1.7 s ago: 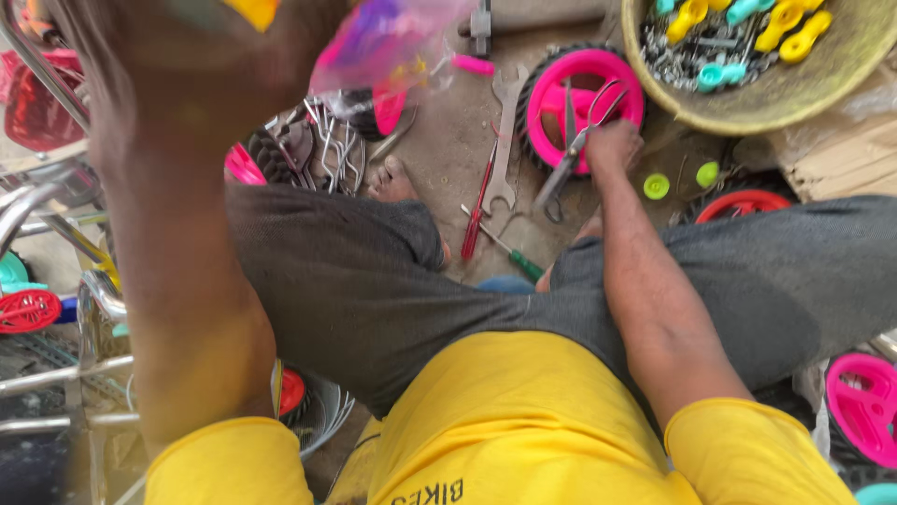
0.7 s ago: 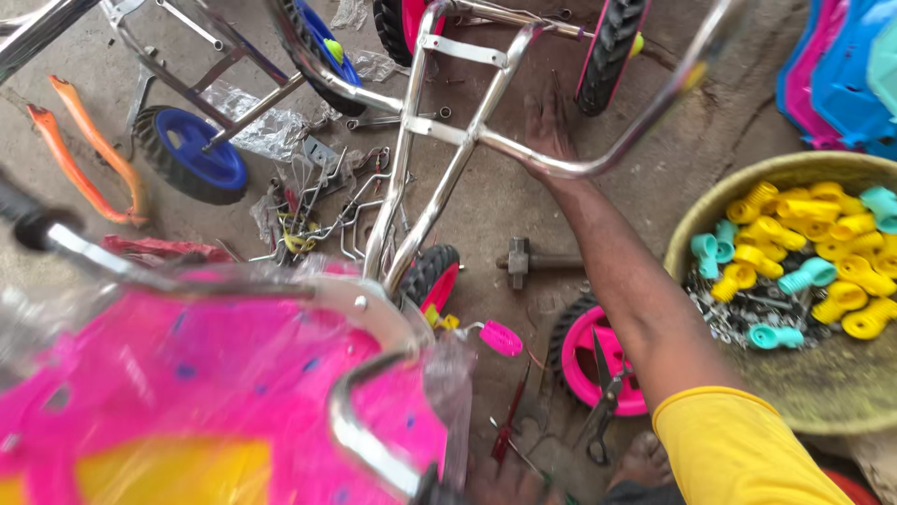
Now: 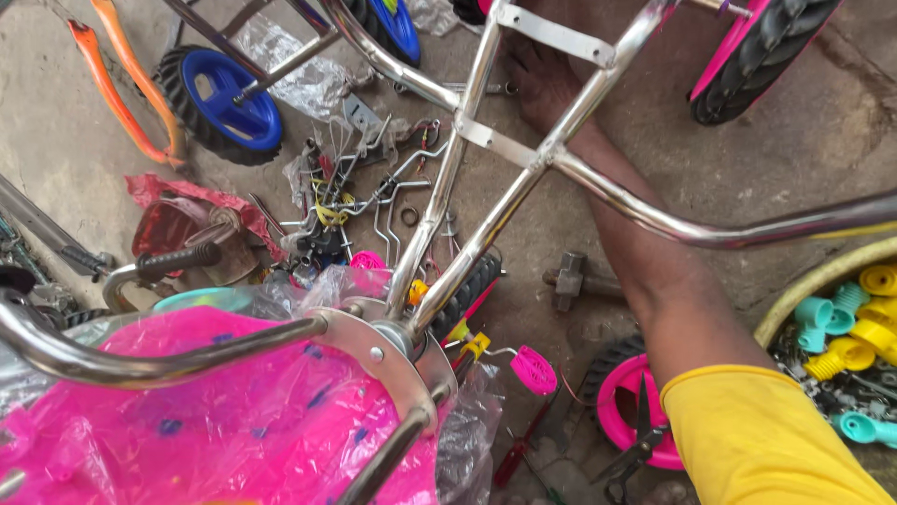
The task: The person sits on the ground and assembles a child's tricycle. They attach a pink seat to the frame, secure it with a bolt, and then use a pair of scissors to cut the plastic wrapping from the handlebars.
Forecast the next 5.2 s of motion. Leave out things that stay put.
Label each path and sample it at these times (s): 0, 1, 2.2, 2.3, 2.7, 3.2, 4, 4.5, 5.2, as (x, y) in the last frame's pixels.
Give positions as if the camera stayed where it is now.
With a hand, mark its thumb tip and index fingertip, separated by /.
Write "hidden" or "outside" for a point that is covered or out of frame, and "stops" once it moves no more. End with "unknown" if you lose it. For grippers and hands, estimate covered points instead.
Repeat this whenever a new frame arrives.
pink and yellow tricycle panel in plastic wrap: (210, 421) (210, 421) (260, 447) (258, 443) (279, 433) (289, 426) (330, 455) (273, 405) (256, 389)
left hand: (557, 480)/(551, 474) outside outside outside outside outside outside outside outside
right hand: (529, 92)/(513, 60) (594, 364)/(586, 348) outside outside outside outside outside outside outside

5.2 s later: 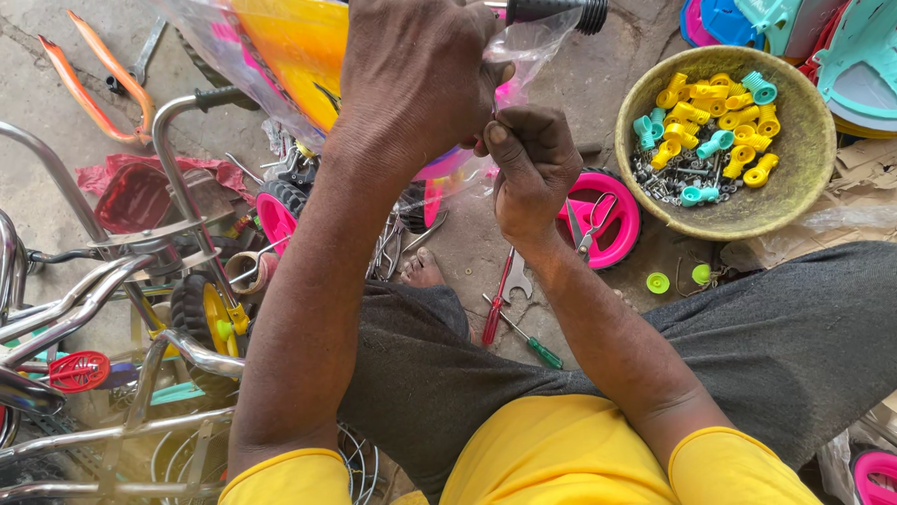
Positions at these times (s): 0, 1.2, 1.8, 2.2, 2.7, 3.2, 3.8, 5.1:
pink and yellow tricycle panel in plastic wrap: (343, 59) (344, 48) outside outside (331, 6) (313, 5) (307, 13) (350, 71)
chrome tricycle frame with handlebars and pink wheels: (498, 8) (471, 23) outside outside outside (415, 2) (408, 10) (451, 12)
left hand: (500, 76)/(480, 40) (462, 67)/(465, 47) (463, 85)/(480, 47) (471, 100)/(491, 51) (478, 105)/(480, 59) (466, 104)/(455, 75) (469, 99)/(458, 73) (459, 83)/(461, 53)
right hand: (497, 128)/(507, 118) (476, 85)/outside (477, 94)/(536, 13) (504, 79)/(517, 25) (498, 118)/(504, 76) (484, 126)/(496, 75) (502, 129)/(495, 66) (495, 86)/(542, 63)

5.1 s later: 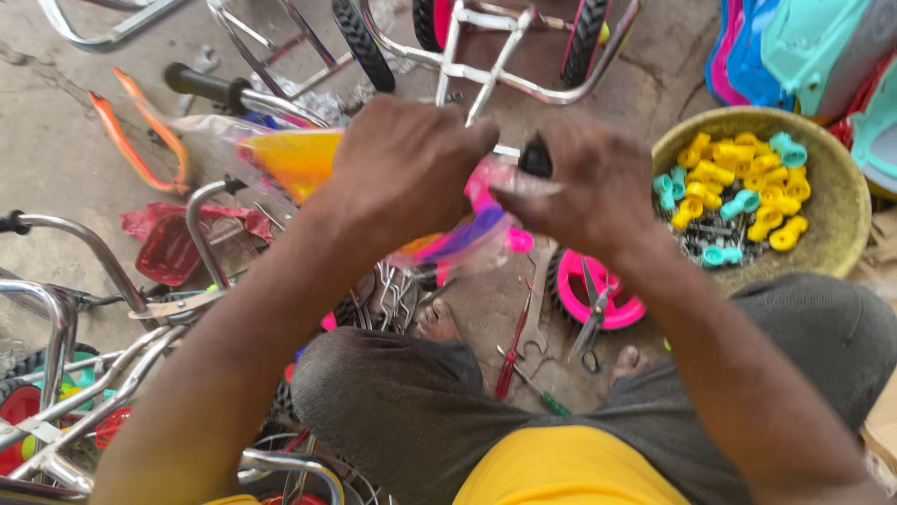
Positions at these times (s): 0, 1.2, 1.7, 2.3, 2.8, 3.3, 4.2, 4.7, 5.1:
pink and yellow tricycle panel in plastic wrap: (357, 182) (362, 186) (326, 154) (322, 174) (315, 172) (301, 167) (331, 168) (323, 164) (307, 160)
chrome tricycle frame with handlebars and pink wheels: (451, 126) (454, 123) (427, 156) (415, 163) (411, 167) (410, 172) (428, 175) (406, 161) (412, 170)
left hand: (459, 190)/(461, 163) (472, 184)/(459, 184) (434, 220)/(427, 211) (436, 275)/(432, 263) (441, 261)/(436, 249) (443, 239)/(444, 232) (432, 272)/(439, 241) (350, 276)/(329, 255) (301, 290)/(274, 271)
right hand: (495, 188)/(540, 167) (524, 214)/(513, 153) (499, 257)/(499, 198) (508, 262)/(502, 202) (514, 266)/(507, 204) (509, 269)/(502, 209) (477, 336)/(489, 259) (388, 365)/(408, 256) (384, 306)/(361, 248)

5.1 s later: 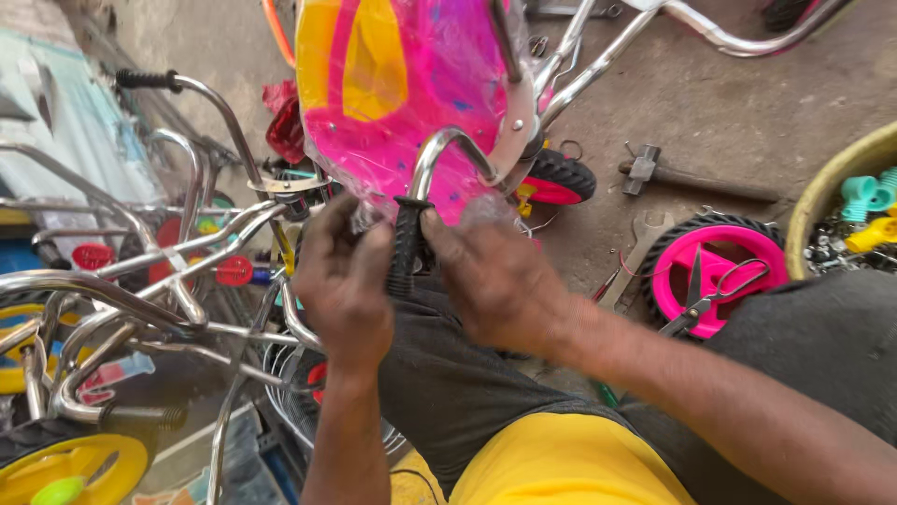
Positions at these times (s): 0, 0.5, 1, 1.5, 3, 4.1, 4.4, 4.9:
pink and yellow tricycle panel in plastic wrap: (406, 87) (400, 93) (410, 88) (411, 104) (393, 78) (420, 46) (419, 47) (411, 36)
chrome tricycle frame with handlebars and pink wheels: (521, 123) (516, 123) (530, 107) (533, 119) (523, 110) (503, 89) (500, 84) (492, 82)
left hand: (371, 229)/(353, 198) (440, 231)/(364, 174) (372, 175)/(361, 164) (429, 221)/(374, 218) (368, 178)/(366, 203) (424, 188)/(405, 187) (424, 180)/(407, 189) (433, 175)/(423, 183)
right hand: (449, 265)/(439, 203) (439, 150)/(436, 144) (439, 140)/(440, 107) (419, 155)/(408, 133) (416, 138)/(421, 127) (442, 127)/(446, 119) (446, 121)/(452, 113) (458, 121)/(453, 103)

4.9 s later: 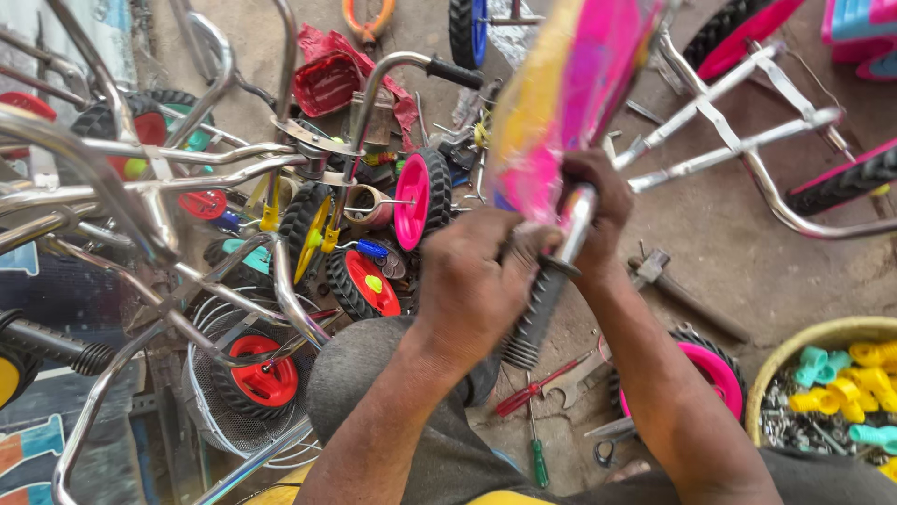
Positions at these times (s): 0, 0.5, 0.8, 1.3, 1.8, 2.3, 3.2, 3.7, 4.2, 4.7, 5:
pink and yellow tricycle panel in plastic wrap: (575, 91) (506, 102) (490, 101) (445, 135) (471, 143) (479, 145) (486, 136) (505, 131) (591, 249) (596, 260) (598, 179)
chrome tricycle frame with handlebars and pink wheels: (605, 166) (584, 180) (585, 175) (541, 178) (566, 194) (568, 201) (574, 203) (587, 207) (629, 261) (630, 260) (653, 223)
left hand: (547, 231)/(527, 232) (479, 182)/(451, 206) (487, 215)/(456, 219) (392, 177)/(389, 156) (407, 192)/(403, 192) (410, 198)/(410, 189) (401, 142)/(407, 165) (434, 198)/(432, 185) (550, 234)/(549, 222) (562, 243)/(568, 239) (569, 251)/(562, 224)
right hand: (554, 182)/(557, 164) (486, 143)/(501, 142) (473, 127)/(491, 130) (417, 121)/(431, 111) (428, 153)/(447, 142) (431, 159)/(447, 142) (447, 158)/(469, 132) (448, 160)/(472, 130) (674, 296)/(679, 281) (571, 345)/(573, 344) (571, 348)/(569, 344)

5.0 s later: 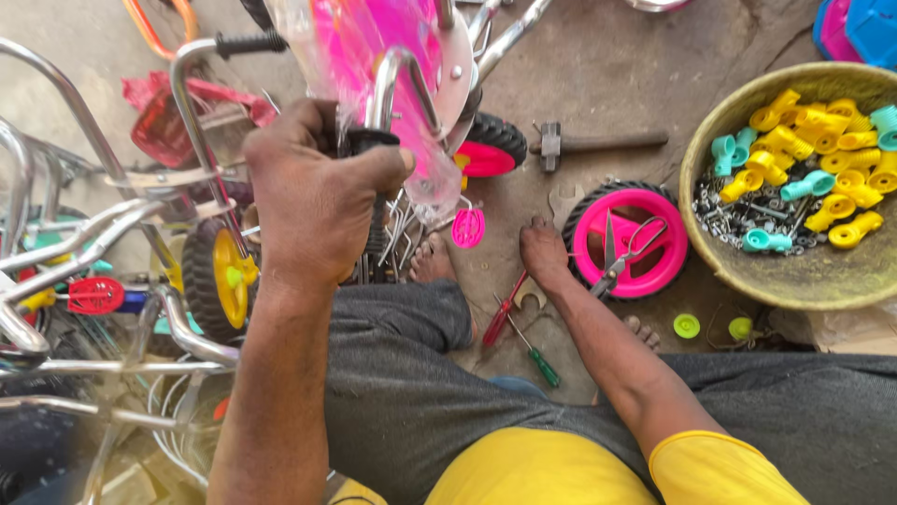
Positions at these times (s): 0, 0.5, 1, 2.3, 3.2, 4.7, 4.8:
pink and yellow tricycle panel in plastic wrap: (378, 63) (354, 10) (339, 15) (347, 16) (354, 40) (424, 175) (400, 138)
chrome tricycle frame with handlebars and pink wheels: (457, 77) (445, 80) (430, 61) (442, 85) (443, 84) (449, 149) (451, 133)
left hand: (398, 150)/(379, 128) (390, 169)/(373, 139) (399, 171)/(374, 149) (400, 170)/(373, 149) (405, 167)/(376, 145) (387, 144)/(356, 131) (421, 172)/(393, 140)
right hand: (531, 238)/(529, 236) (498, 186)/(499, 179) (423, 114)/(420, 94) (411, 130)/(408, 124) (410, 139)/(407, 124) (600, 118)/(598, 111) (598, 128)/(595, 118)

